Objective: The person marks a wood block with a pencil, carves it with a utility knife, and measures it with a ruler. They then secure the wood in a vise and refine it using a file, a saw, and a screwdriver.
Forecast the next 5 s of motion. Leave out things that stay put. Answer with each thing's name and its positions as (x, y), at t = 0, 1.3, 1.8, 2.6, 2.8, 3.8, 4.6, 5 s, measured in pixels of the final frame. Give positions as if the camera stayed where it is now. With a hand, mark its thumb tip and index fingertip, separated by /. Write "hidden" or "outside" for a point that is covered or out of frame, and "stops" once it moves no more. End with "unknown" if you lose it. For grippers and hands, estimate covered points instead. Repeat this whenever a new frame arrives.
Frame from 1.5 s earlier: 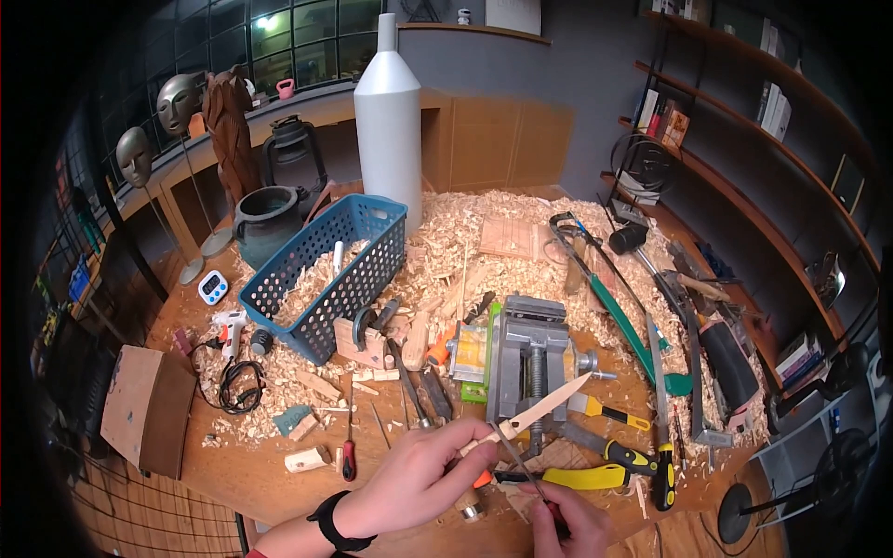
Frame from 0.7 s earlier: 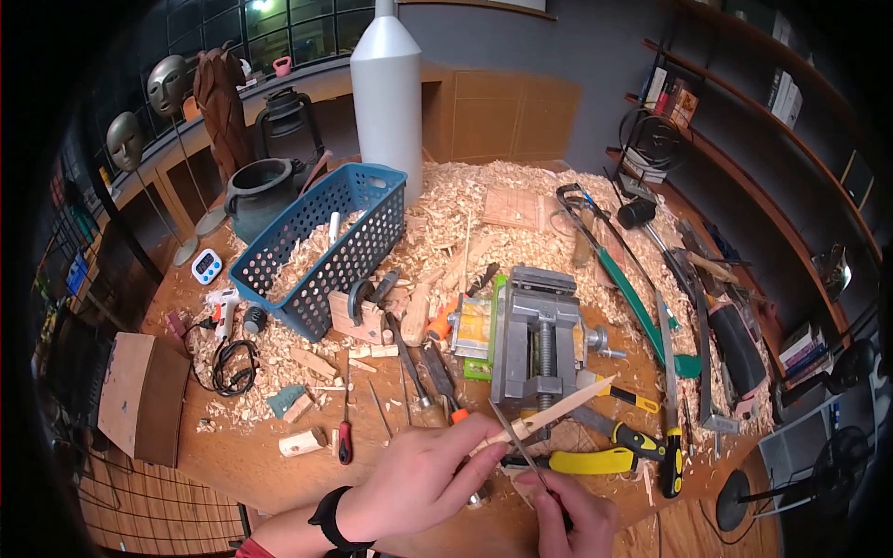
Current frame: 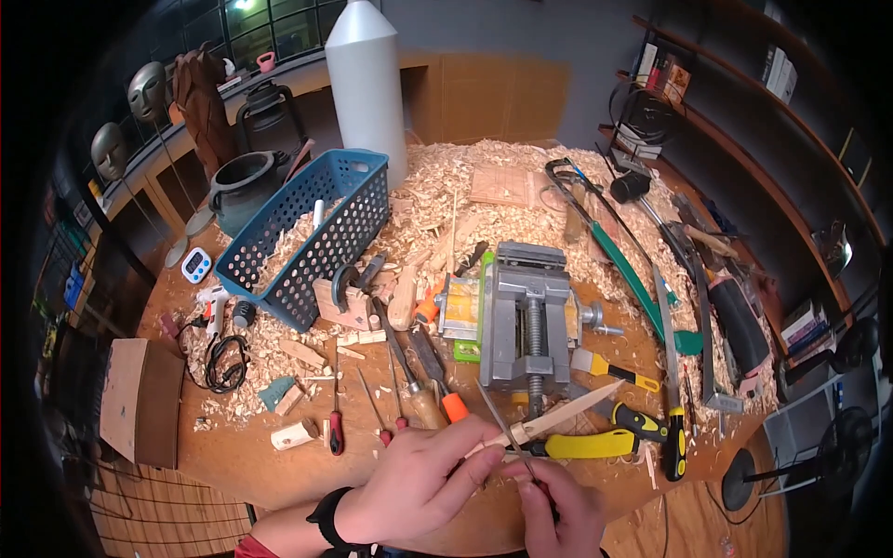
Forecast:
small carved wooden sword: (550, 418) (552, 432) (539, 414) (518, 389) (532, 414) (531, 416) (538, 433) (535, 418)
red-handled needle file: (518, 446) (518, 455) (515, 461) (523, 471) (519, 467) (530, 480) stops
left hand: (487, 449)/(491, 439) (487, 458)/(491, 448) (483, 454)/(484, 455) (465, 427)/(471, 454) (480, 444)/(485, 469) (474, 449)/(477, 457) (484, 463)/(486, 472) (485, 458)/(482, 463)
right hand: (528, 489)/(515, 467) (523, 492)/(507, 472) (521, 497)/(511, 480) (527, 496)/(518, 482) (522, 494)/(511, 482) (532, 502)/(520, 491) stops

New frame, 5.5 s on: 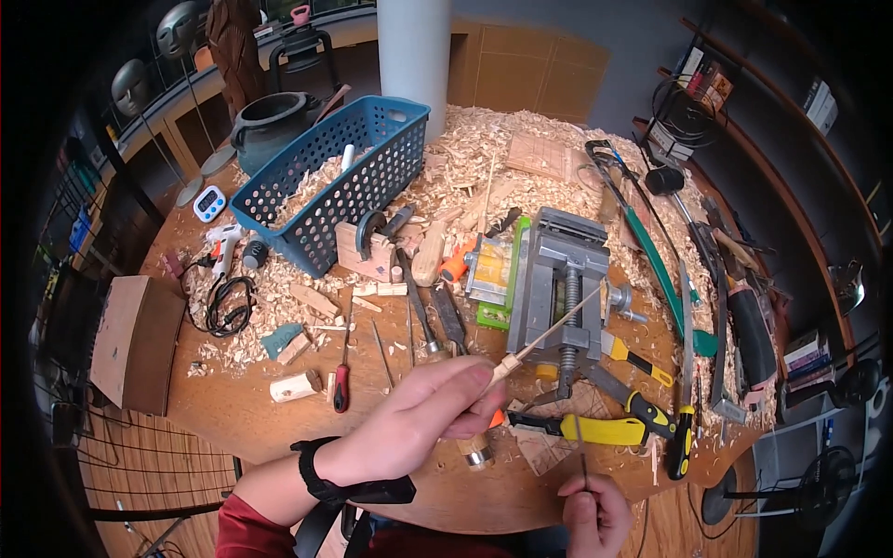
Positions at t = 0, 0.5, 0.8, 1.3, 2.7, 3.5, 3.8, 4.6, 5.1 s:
small carved wooden sword: (536, 342) (541, 360) (549, 378) (551, 377) (565, 401) (559, 390) (563, 393) (574, 427) (540, 347)
red-handled needle file: (585, 474) (566, 446) (546, 433) (552, 446) (629, 460) (559, 463) (562, 463) (672, 384) (697, 359)
left hand: (483, 368)/(488, 417) (493, 377)/(516, 415) (497, 387)/(511, 430) (503, 391)/(487, 442) (510, 418)/(504, 458) (508, 411)/(502, 453) (507, 413)/(507, 454) (515, 437)/(516, 473) (488, 379)/(510, 415)
right hand: (576, 490)/(562, 481) (565, 463)/(560, 447) (551, 451)/(538, 445) (556, 460)/(539, 461) (622, 467)/(596, 476) (564, 471)/(548, 472) (566, 473)/(553, 474) (549, 417)/(632, 399) (686, 385)/(658, 416)

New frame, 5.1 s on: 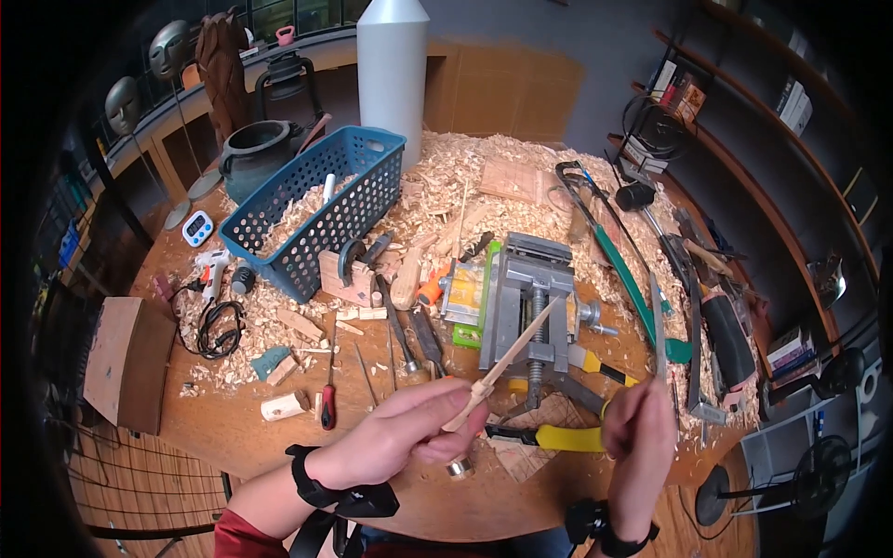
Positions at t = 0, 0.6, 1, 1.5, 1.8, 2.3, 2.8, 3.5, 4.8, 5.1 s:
small carved wooden sword: (505, 361) (520, 376) (537, 395) (531, 397) (528, 403) (532, 405) (542, 413) (545, 426) (530, 426) (529, 407)
red-handled needle file: (659, 365) (522, 438) (521, 445) (527, 452) (529, 459) (522, 469) (516, 463) (520, 477) (562, 433) (517, 463)
left hand: (459, 391)/(482, 424) (478, 421)/(493, 443) (487, 438)/(485, 456) (488, 442)/(475, 436) (484, 442)/(472, 435) (482, 450)/(480, 447) (491, 448)/(476, 476) (485, 451)/(452, 489) (486, 455)/(483, 443) (480, 443)/(476, 436)
right hand: (648, 389)/(625, 420) (532, 451)/(522, 448) (539, 458)/(531, 448) (541, 468)/(529, 462) (536, 473)/(523, 470) (519, 477)/(510, 477) (523, 477)/(512, 472) (511, 481)/(507, 479) (526, 440)/(526, 419) (516, 470)/(501, 464)

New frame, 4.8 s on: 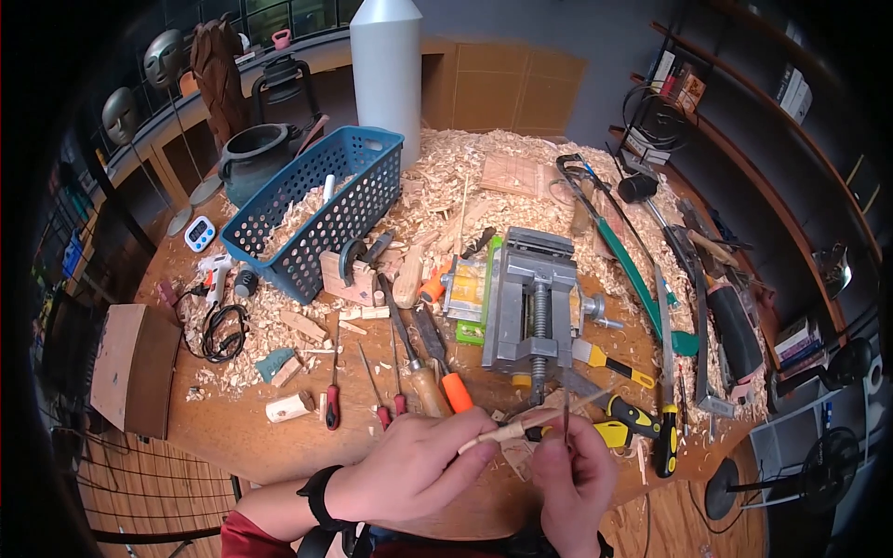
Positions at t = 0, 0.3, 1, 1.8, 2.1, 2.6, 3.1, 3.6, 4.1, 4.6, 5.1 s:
small carved wooden sword: (533, 423) (532, 404) (538, 407) (525, 382) (544, 413) (553, 424) (544, 422) (539, 406) (551, 429) (554, 430) (545, 414)
red-handled needle file: (567, 430) (520, 461) (521, 464) (508, 451) (518, 463) (514, 457) (527, 474) (521, 471) (523, 475) (525, 474) (529, 481)
left hand: (489, 453)/(486, 440) (482, 441)/(479, 433) (482, 441)/(482, 444) (457, 419)/(466, 449) (466, 434)/(474, 464) (489, 455)/(490, 478) (476, 443)/(476, 477) (468, 435)/(473, 475) (482, 460)/(473, 485) (472, 449)/(478, 483) (472, 436)/(475, 476)
right hand: (529, 437)/(530, 415) (520, 467)/(504, 461) (516, 472)/(499, 469) (512, 467)/(494, 470) (523, 476)/(505, 475) (520, 479)/(503, 478) (529, 484)/(515, 488) (517, 489)/(502, 495) (523, 486)/(505, 492) stops

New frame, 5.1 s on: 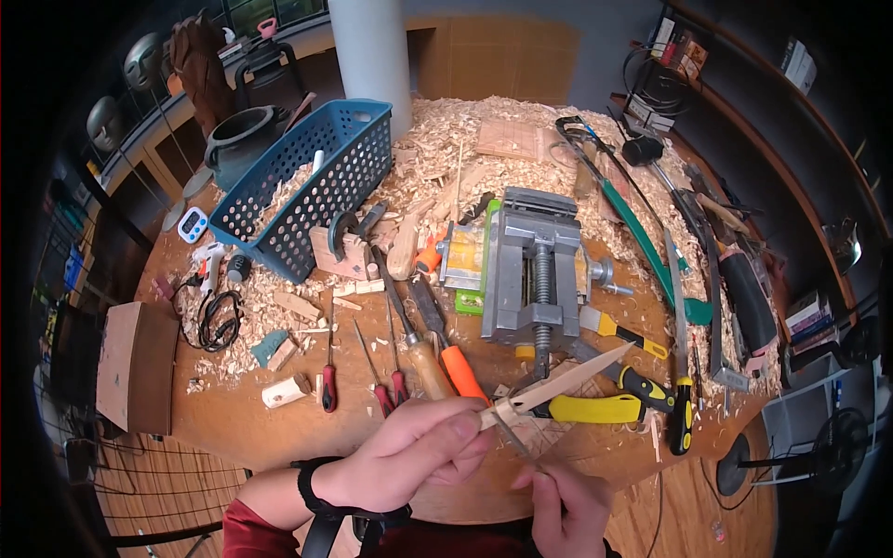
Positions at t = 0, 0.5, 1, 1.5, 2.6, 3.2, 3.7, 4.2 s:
small carved wooden sword: (548, 391) (553, 404) (543, 390) (557, 417) (556, 416) (563, 427) (547, 404) (555, 346)
red-handled needle file: (534, 463) (532, 461) (532, 466) (527, 464) (525, 471) (524, 465) (521, 467) (686, 393)
left hand: (467, 417)/(472, 461) (486, 426)/(463, 470) (460, 411)/(453, 458) (480, 436)/(467, 473) (473, 436)/(464, 473) (491, 443)/(464, 481) (459, 430)/(455, 469) (454, 383)/(468, 440)
right hand: (531, 475)/(514, 475) (535, 473)/(518, 474) (528, 473)/(512, 476) (527, 470)/(510, 494) (527, 477)/(509, 503) (526, 471)/(505, 496) (512, 484)/(499, 489) (653, 416)/(643, 410)

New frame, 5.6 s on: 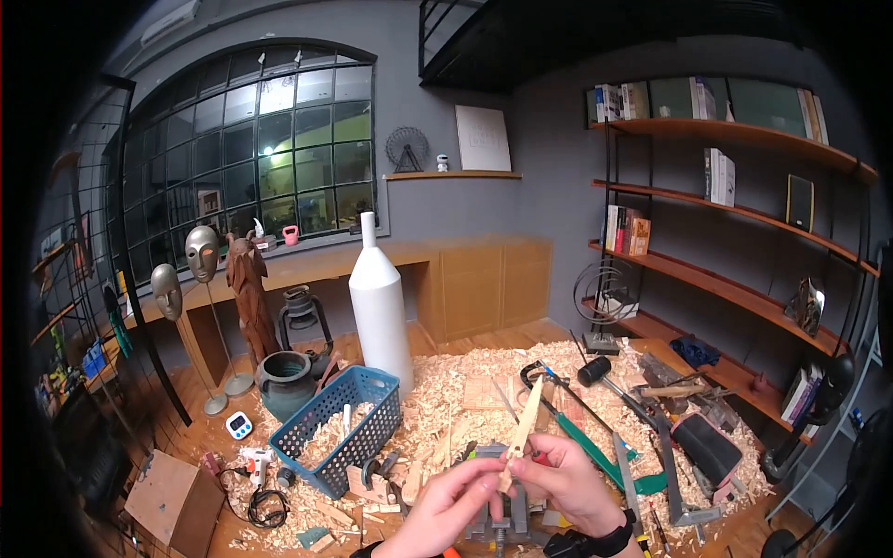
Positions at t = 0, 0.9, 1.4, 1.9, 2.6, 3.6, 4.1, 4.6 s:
small carved wooden sword: (522, 434) (491, 421) (492, 430) (488, 428) (496, 436) (389, 384) stops
red-handled needle file: (527, 438) (567, 426) (574, 425) (577, 421) (583, 417) (530, 433) (525, 427) (526, 415)
left hand: (488, 476)/(502, 472) (471, 458)/(500, 460) (485, 464)/(497, 457) (485, 463)/(496, 455) (490, 469)/(498, 459) (398, 425)/(400, 407) (388, 419)/(391, 400) (390, 422)/(393, 404)
right hand: (509, 464)/(497, 460) (541, 430)/(537, 445) (539, 432)/(535, 439) (543, 430)/(547, 446) (550, 425)/(542, 441) (530, 436)/(526, 429) (539, 449)/(537, 441) (538, 445)/(538, 433)

